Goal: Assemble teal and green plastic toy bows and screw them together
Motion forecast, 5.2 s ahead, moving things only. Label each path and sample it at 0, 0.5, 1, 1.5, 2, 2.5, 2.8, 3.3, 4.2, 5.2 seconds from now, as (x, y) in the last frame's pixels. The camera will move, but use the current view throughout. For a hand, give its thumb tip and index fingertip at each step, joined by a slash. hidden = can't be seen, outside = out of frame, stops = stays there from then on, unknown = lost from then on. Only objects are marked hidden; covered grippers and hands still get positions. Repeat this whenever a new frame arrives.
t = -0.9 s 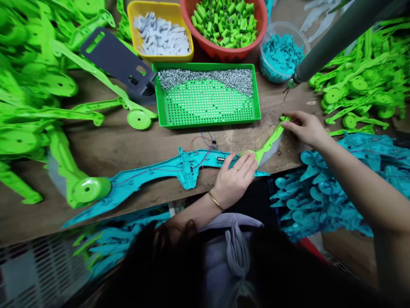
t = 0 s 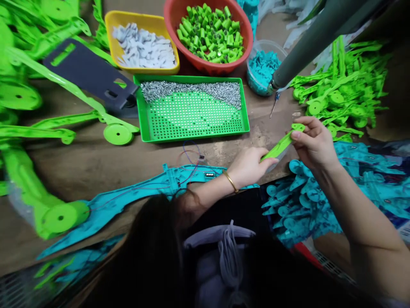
green bow limb with clear blade: (277, 151) (277, 148) (280, 145) (286, 151) (282, 155) (279, 156) (282, 158) (277, 157) (266, 159) (262, 154)
teal bow half with wiring: (174, 180) (174, 180) (174, 180) (174, 180) (174, 180) (174, 178) (171, 175) (170, 178) (177, 207) (177, 195)
left hand: (279, 158)/(268, 166) (277, 159)/(269, 165) (276, 158)/(269, 166) (281, 163)/(274, 164) (276, 174)/(269, 162) (259, 171)/(254, 171) (251, 179)/(242, 161) (250, 175)/(242, 167) (226, 169)/(226, 157) (204, 195)/(164, 163)
right hand: (291, 134)/(296, 121) (286, 131)/(282, 134) (269, 151)/(273, 149) (299, 128)/(293, 138) (280, 146)/(280, 150) (253, 169)/(258, 163) (253, 169)/(259, 163) (249, 173)/(261, 160) (246, 187)/(257, 186) (190, 172)/(185, 172)

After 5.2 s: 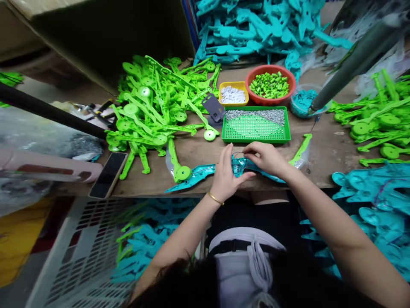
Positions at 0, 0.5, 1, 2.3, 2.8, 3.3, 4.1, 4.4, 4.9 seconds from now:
teal bow half with wiring: (237, 165) (246, 164) (241, 166) stops
left hand: (252, 171)/(234, 145) (254, 164)/(250, 154) (241, 157)/(244, 155) (254, 173)/(258, 168) (247, 168)/(249, 167) (255, 156)/(257, 158) (247, 156)/(252, 158) (246, 160)/(252, 162) (240, 159)/(243, 156)
right hand: (246, 154)/(242, 155) (251, 150)/(249, 151) (247, 145)/(245, 145) (265, 172)/(267, 171) (260, 171)/(262, 169) (264, 165)/(264, 167) (269, 164)/(268, 165) (269, 164)/(269, 167) (263, 151)/(261, 152)

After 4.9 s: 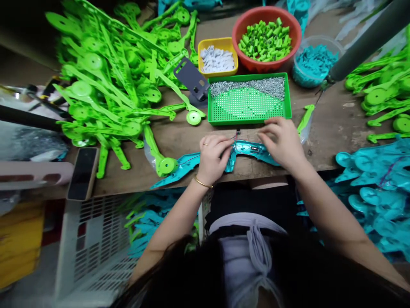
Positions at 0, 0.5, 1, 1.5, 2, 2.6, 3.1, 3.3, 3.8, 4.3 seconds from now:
thin wires with small black switch: (238, 133) (231, 138) (227, 133) (231, 136) (228, 144) (229, 144) (228, 142) (229, 145) (236, 144) (236, 148)
left hand: (232, 147)/(235, 143) (227, 150)/(228, 147) (225, 147)/(228, 145) (233, 145)/(235, 146) (234, 149)/(235, 150) stops
right hand: (258, 135)/(256, 136) (239, 134)/(237, 133) (235, 136)/(229, 136) (238, 139)/(234, 140) (234, 141)/(233, 144) (234, 144)/(234, 145) (234, 144)/(234, 141) (235, 145)/(235, 143) (241, 137)/(239, 137) (239, 153)/(240, 150)

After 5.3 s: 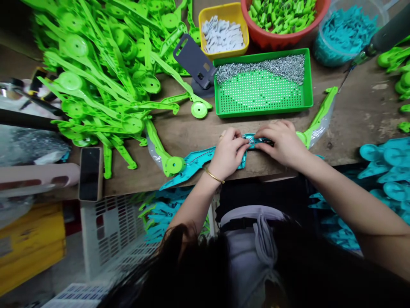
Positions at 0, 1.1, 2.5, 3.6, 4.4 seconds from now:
right hand: (256, 144)/(254, 140) (258, 140)/(255, 138) (272, 135)/(271, 136) (273, 143)/(271, 133) (259, 134)/(257, 136)

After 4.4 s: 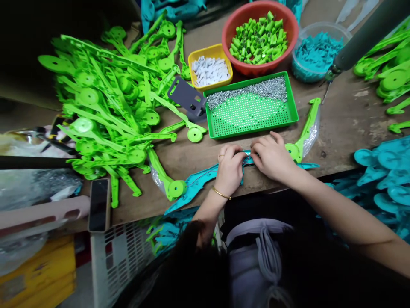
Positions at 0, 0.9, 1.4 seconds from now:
left hand: (242, 156)/(248, 157) (247, 164)/(248, 160) (245, 160)/(249, 157)
right hand: (253, 151)/(252, 152) (252, 162)/(253, 160) (257, 169)/(255, 160)

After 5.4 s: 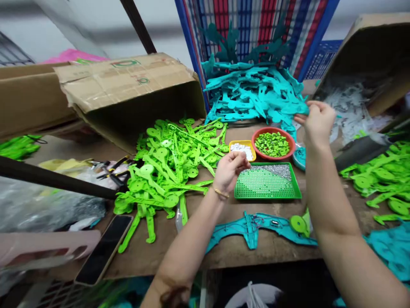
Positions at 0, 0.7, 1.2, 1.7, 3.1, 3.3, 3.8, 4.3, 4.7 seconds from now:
teal bow cover half: (296, 109) (240, 146) (229, 136) (211, 121) (173, 211) (177, 248) (250, 268) (248, 287) outside
small green peg: hidden hidden hidden (255, 172) (263, 223) (264, 257) (316, 298) outside outside
small green peg: hidden hidden hidden hidden hidden hidden (264, 141) (228, 199) (221, 222)
right hand: (308, 107)/(299, 103) (268, 154)/(272, 154) unknown

